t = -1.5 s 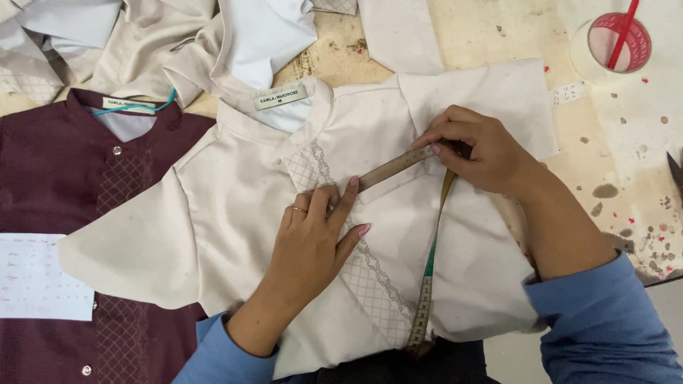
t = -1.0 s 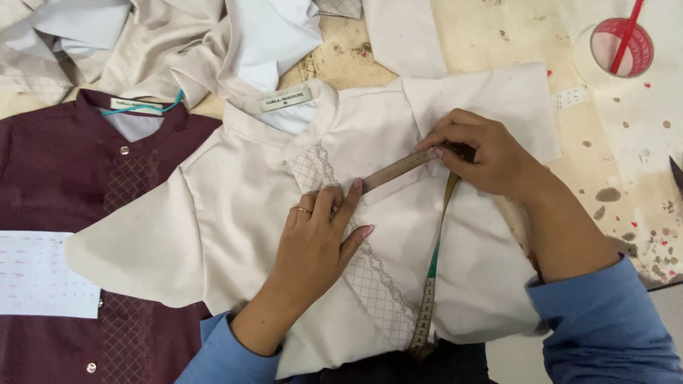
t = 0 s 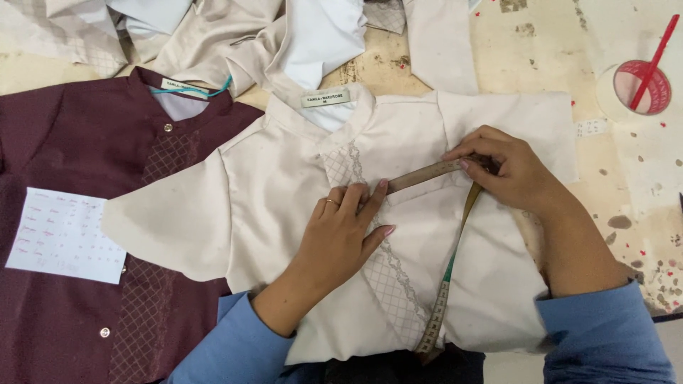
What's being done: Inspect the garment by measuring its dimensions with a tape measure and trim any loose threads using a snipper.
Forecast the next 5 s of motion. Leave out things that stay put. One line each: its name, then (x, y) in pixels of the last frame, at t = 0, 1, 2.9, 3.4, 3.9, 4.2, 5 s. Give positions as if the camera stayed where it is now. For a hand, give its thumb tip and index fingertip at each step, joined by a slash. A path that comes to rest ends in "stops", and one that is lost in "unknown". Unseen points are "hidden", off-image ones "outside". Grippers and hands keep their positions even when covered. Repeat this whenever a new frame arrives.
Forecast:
multicolored tape measure: (471, 201) (472, 200) hidden hidden (451, 232) (454, 229) (478, 216)
left hand: (391, 227)/(383, 183) (392, 229)/(382, 187) (394, 230)/(385, 174) (378, 211)/(362, 159) (380, 207)/(369, 157) (365, 187)/(364, 154) (360, 191)/(360, 150)
right hand: (465, 163)/(446, 157) (461, 164)/(450, 157) outside/(679, 305) (588, 326)/(569, 299) (398, 152)/(384, 138) (403, 155)/(389, 135) (451, 123)/(454, 105)

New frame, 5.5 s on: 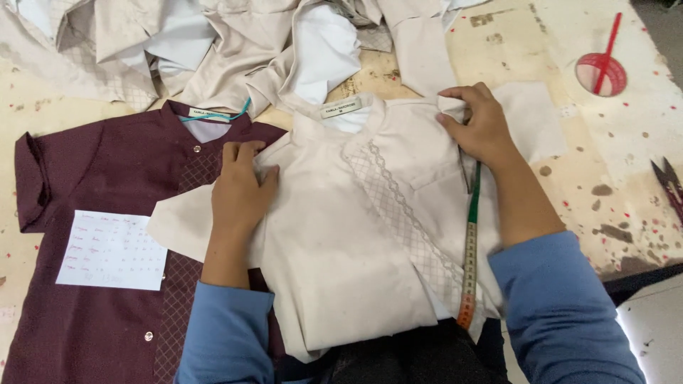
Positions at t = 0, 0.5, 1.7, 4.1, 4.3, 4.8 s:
cream short-sleeved shirt with patterned placket: (374, 219) (372, 225) (377, 237) (399, 234) (400, 242) (401, 242)
multicolored tape measure: (473, 213) (450, 247) (447, 241) (510, 325) (510, 325) hidden
dark red thread snips: (671, 189) (671, 189) (671, 189) (671, 189) (671, 189) outside
left hand: (277, 173)/(263, 150) (302, 171)/(306, 159) (365, 142)/(368, 122) (373, 144)/(376, 109) (377, 147)/(380, 110) (368, 152)/(370, 125)
right hand: (442, 117)/(443, 94) (385, 166)/(364, 149) (398, 143)/(395, 126) outside outside outside

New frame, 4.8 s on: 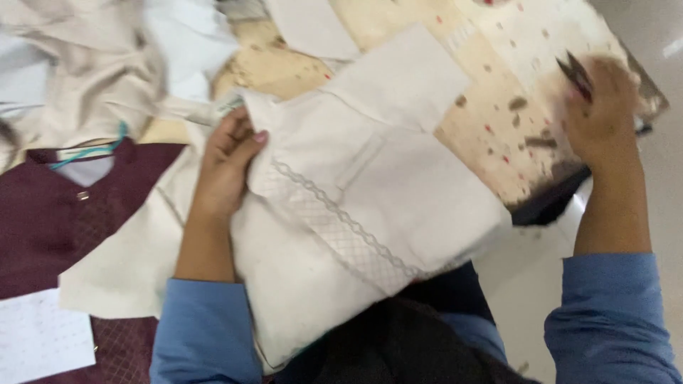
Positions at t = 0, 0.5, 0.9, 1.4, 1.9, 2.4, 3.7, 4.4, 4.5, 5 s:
cream short-sleeved shirt with patterned placket: (336, 213) (314, 221) (302, 218) (304, 217) (305, 218) (306, 221) stops
dark red thread snips: (577, 77) (351, 106) (282, 128) (284, 129) (287, 130) (284, 133) (275, 135) (269, 137) (270, 144) (278, 142)
left hand: (266, 137)/(260, 108) (266, 126)/(268, 130) (264, 127)/(270, 123) (262, 126)/(269, 126) stops
right hand: (572, 92)/(587, 60) (356, 126)/(344, 98) (290, 134)/(284, 133) (295, 139)/(286, 134) (291, 136)/(285, 132) (292, 138)/(283, 132) (295, 133)/(301, 162) (292, 136)/(298, 161) (290, 148)/(297, 164) (293, 144)/(290, 153)

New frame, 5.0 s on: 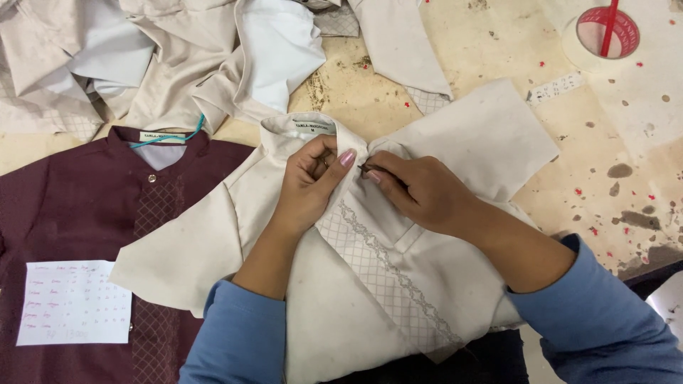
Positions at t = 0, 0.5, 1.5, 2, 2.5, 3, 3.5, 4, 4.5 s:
dark red thread snips: (374, 172) (373, 170) (351, 221) (356, 200) (352, 202) (355, 203) (357, 204) (357, 193) (358, 195)
right hand: (376, 170)/(368, 177) (374, 171)/(370, 176) (357, 219)/(349, 213) (364, 204)/(352, 196) (362, 208)/(349, 196) (365, 205)/(351, 197) (357, 210)/(352, 199) (363, 191)/(364, 203) (364, 198)/(356, 196)

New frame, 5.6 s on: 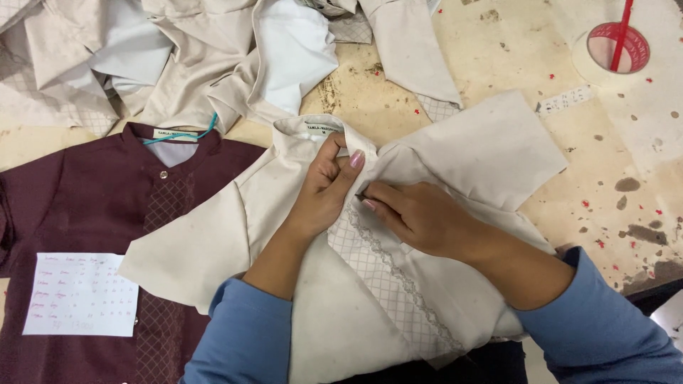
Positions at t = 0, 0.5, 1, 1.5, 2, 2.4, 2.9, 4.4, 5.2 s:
dark red thread snips: (365, 198) (368, 198) (417, 171) (376, 185) (373, 186) (375, 181) (374, 187) (373, 249) (365, 214)
right hand: (373, 203)/(360, 200) (370, 197)/(372, 210) (420, 153)/(408, 175) (385, 185)/(385, 191) (382, 186)/(382, 195) (380, 181)/(380, 194) (382, 192)/(374, 186) (361, 247)/(352, 243) (377, 210)/(352, 194)

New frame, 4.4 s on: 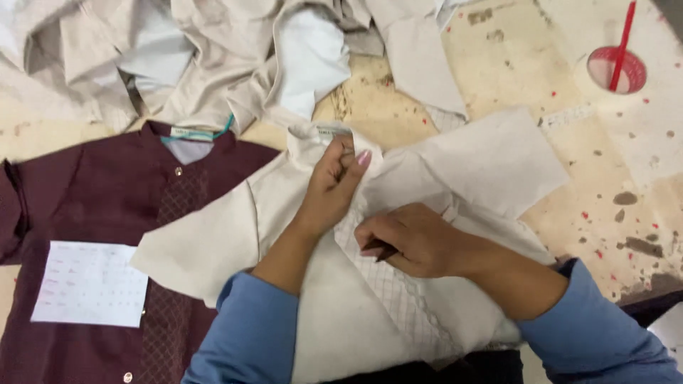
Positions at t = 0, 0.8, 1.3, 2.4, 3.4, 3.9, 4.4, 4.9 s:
dark red thread snips: (381, 251) (374, 217) (628, 86) (419, 180) (419, 187) (386, 191) stops
left hand: (359, 156)/(363, 156) (366, 166)/(370, 163) (368, 157)/(376, 147) (377, 160)/(380, 140) (377, 156)/(383, 141) (374, 161)/(378, 147) stops
right hand: (369, 248)/(361, 244) (385, 214)/(362, 197) (621, 59)/(614, 58) (384, 175)/(388, 171) (406, 189)/(398, 179) (396, 194)/(382, 194) stops

